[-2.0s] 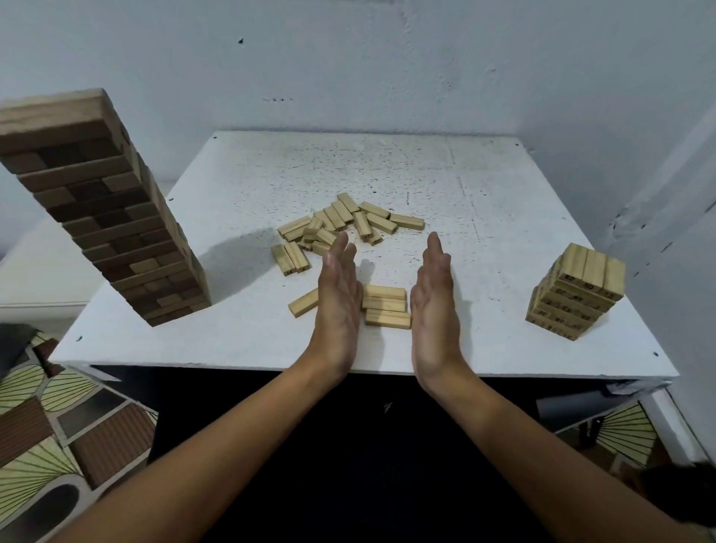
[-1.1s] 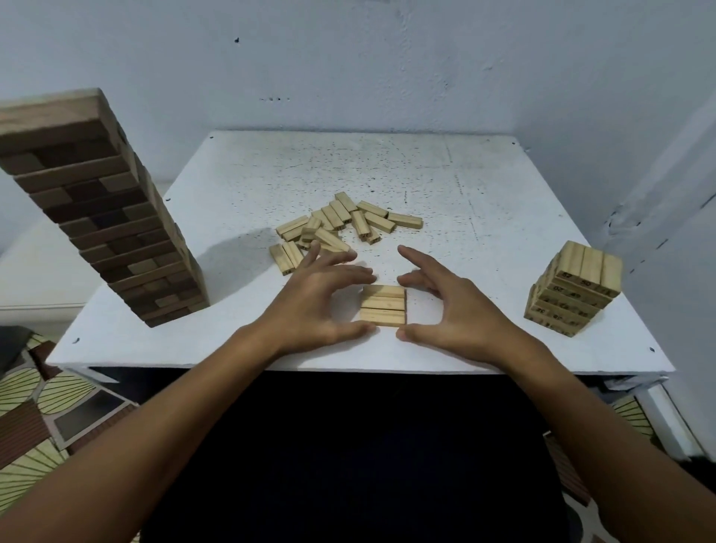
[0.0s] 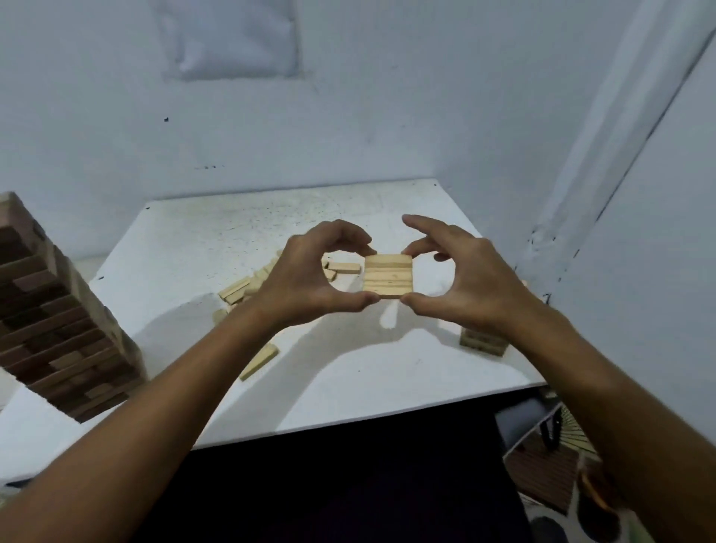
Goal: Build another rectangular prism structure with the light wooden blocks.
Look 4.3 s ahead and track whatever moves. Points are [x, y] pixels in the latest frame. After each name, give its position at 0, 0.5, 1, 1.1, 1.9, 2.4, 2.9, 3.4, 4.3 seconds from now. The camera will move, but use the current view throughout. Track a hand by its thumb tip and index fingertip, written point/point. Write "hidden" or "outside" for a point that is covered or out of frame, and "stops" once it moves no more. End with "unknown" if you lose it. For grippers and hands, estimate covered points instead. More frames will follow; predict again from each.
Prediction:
row of three light wooden blocks: [388, 275] [503, 278] [506, 284] stops
left hand: [379, 297]/[367, 241] [490, 293]/[484, 246] [491, 298]/[489, 260] [494, 300]/[490, 259] [490, 299]/[491, 259] [451, 298]/[447, 256] [283, 345]/[275, 317] [258, 369]/[267, 344] [296, 379]/[301, 348]
right hand: [400, 298]/[398, 214] [510, 300]/[525, 220] [515, 304]/[531, 230] [514, 304]/[530, 230] [513, 307]/[536, 223] [477, 281]/[481, 225] [327, 321]/[326, 287] [291, 322]/[268, 303] [309, 373]/[291, 336]

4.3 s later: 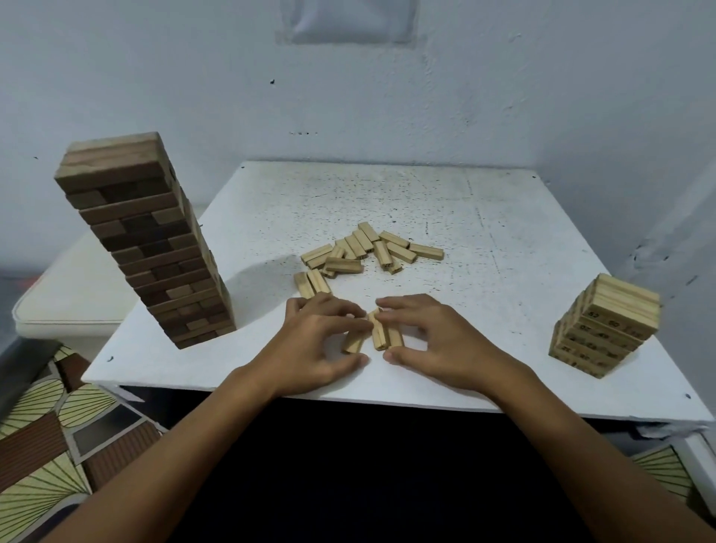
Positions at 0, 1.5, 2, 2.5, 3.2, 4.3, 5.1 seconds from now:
row of three light wooden blocks: [375, 334] [375, 339] [375, 339] [375, 340] [403, 306] [653, 283] [644, 293]
left hand: [370, 353]/[376, 324] [379, 360]/[377, 303] [378, 364]/[377, 309] [380, 363]/[377, 301] [403, 334]/[387, 271] [651, 306]/[631, 235] [631, 313]/[623, 250]
right hand: [382, 350]/[368, 310] [387, 358]/[376, 313] [387, 360]/[377, 312] [382, 361]/[378, 293] [404, 333]/[400, 259] [635, 304]/[669, 224] [631, 315]/[666, 237]

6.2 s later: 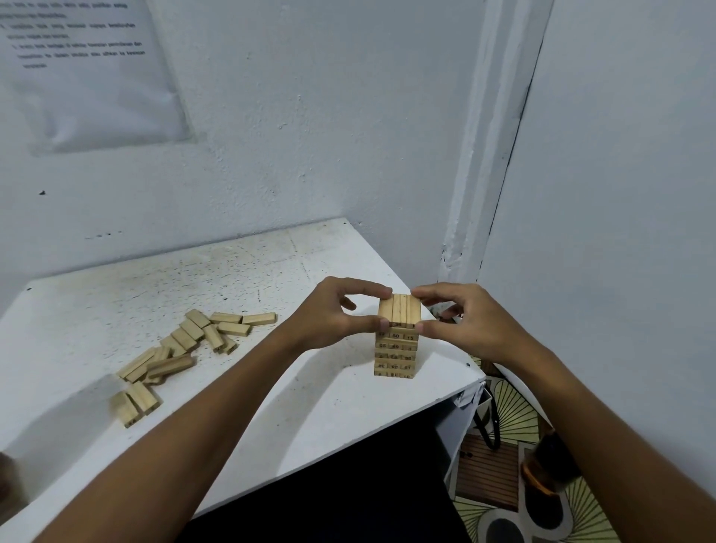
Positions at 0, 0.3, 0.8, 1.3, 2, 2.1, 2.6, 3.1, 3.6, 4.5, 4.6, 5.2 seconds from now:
left hand: [388, 316]/[394, 289] [387, 317]/[393, 290] [379, 362]/[376, 284] [382, 361]/[385, 298] [350, 308]/[399, 311] [353, 312]/[399, 312] [354, 312]/[405, 314] [352, 315]/[405, 313] [342, 305]/[391, 305] [355, 288]/[403, 297] [356, 287]/[401, 298] [340, 293]/[376, 292]
right hand: [413, 323]/[408, 287] [414, 324]/[408, 288] [408, 352]/[417, 271] [406, 359]/[414, 274] [436, 318]/[389, 317] [438, 317]/[389, 316] [433, 322]/[384, 308] [432, 321]/[383, 308] [445, 317]/[404, 307] [433, 298]/[386, 324] [432, 297]/[381, 323] [442, 302]/[397, 318]

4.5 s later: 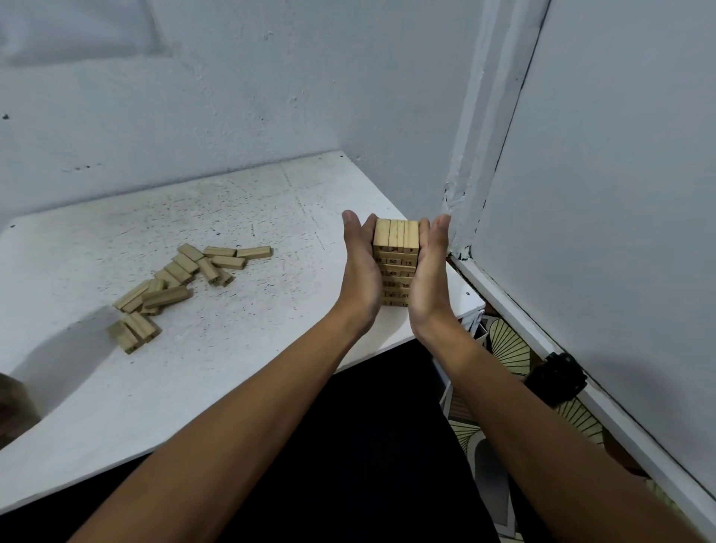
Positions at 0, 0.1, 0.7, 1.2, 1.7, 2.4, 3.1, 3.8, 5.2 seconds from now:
row of three light wooden blocks: hidden hidden hidden hidden hidden hidden [134, 332] [156, 355] [169, 373]
left hand: [351, 211]/[402, 222] [353, 211]/[400, 222] [336, 218]/[375, 220] [345, 237]/[402, 243] [348, 239]/[404, 244] [286, 261]/[281, 239] [154, 345]/[149, 322] [159, 369]/[158, 352] [181, 380]/[166, 351]
right hand: [435, 221]/[384, 248] [433, 220]/[379, 247] [444, 226]/[396, 242] [442, 240]/[386, 239] [434, 240]/[380, 243] [344, 201]/[349, 159] [203, 298]/[196, 256] [189, 330]/[212, 328] [195, 352]/[174, 349]

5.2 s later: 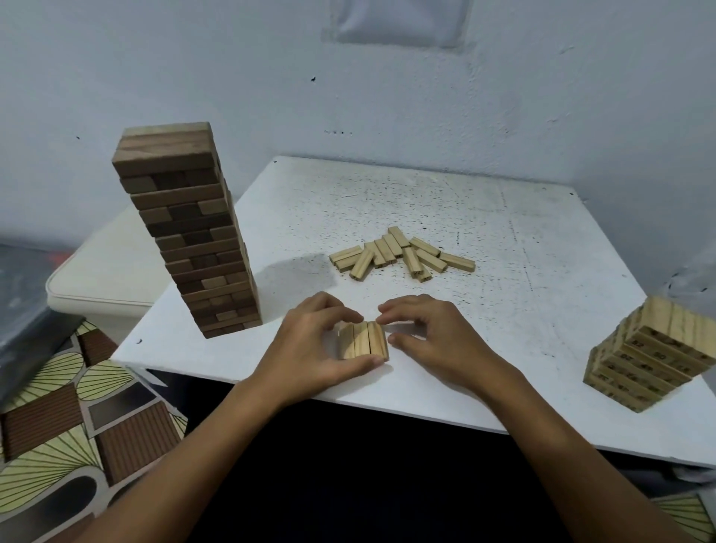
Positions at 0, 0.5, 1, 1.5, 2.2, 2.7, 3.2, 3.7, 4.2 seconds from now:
row of three light wooden blocks: [364, 341] [368, 332] [368, 336] [370, 337] [375, 336] [515, 256] [709, 303] [701, 315] [699, 320]
left hand: [384, 359]/[367, 320] [371, 351]/[384, 288] [312, 275]/[329, 256] [363, 307]/[360, 275] [364, 356]/[365, 299] [489, 279]/[491, 215] [682, 320]/[685, 259] [684, 330]/[686, 280] [686, 334]/[692, 285]
right hand: [387, 334]/[373, 321] [376, 346]/[379, 345] [423, 277]/[408, 252] [385, 296]/[398, 260] [385, 356]/[385, 273] [518, 282]/[541, 187] [695, 330]/outside [689, 340]/outside [692, 345]/outside

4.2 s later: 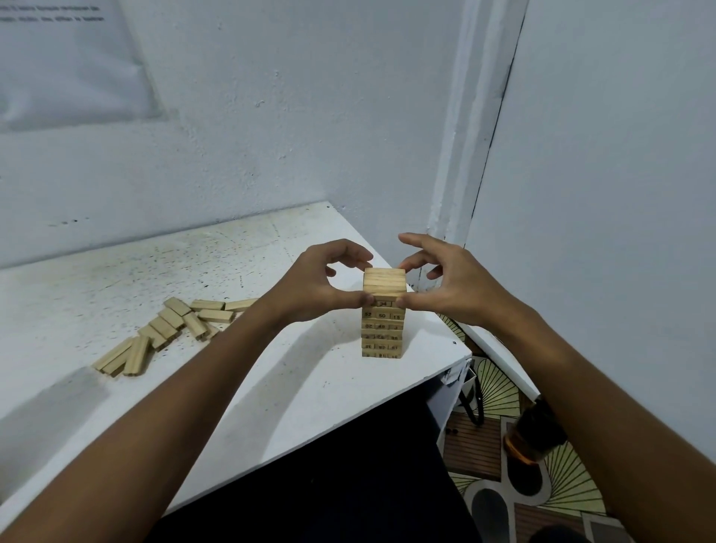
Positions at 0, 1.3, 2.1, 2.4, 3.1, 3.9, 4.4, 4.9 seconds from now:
left hand: [376, 297]/[374, 260] [382, 311]/[376, 252] [371, 290]/[367, 259] [301, 299]/[297, 275] [156, 392]/[141, 346] [179, 426]/[167, 381] [188, 426]/[183, 378] [189, 434]/[181, 377]
right hand: [393, 299]/[399, 232] [390, 311]/[403, 228] [393, 293]/[410, 223] [327, 290]/[325, 242] [189, 350]/[186, 306] [199, 421]/[175, 374] [201, 415]/[176, 364] [209, 411]/[184, 358]

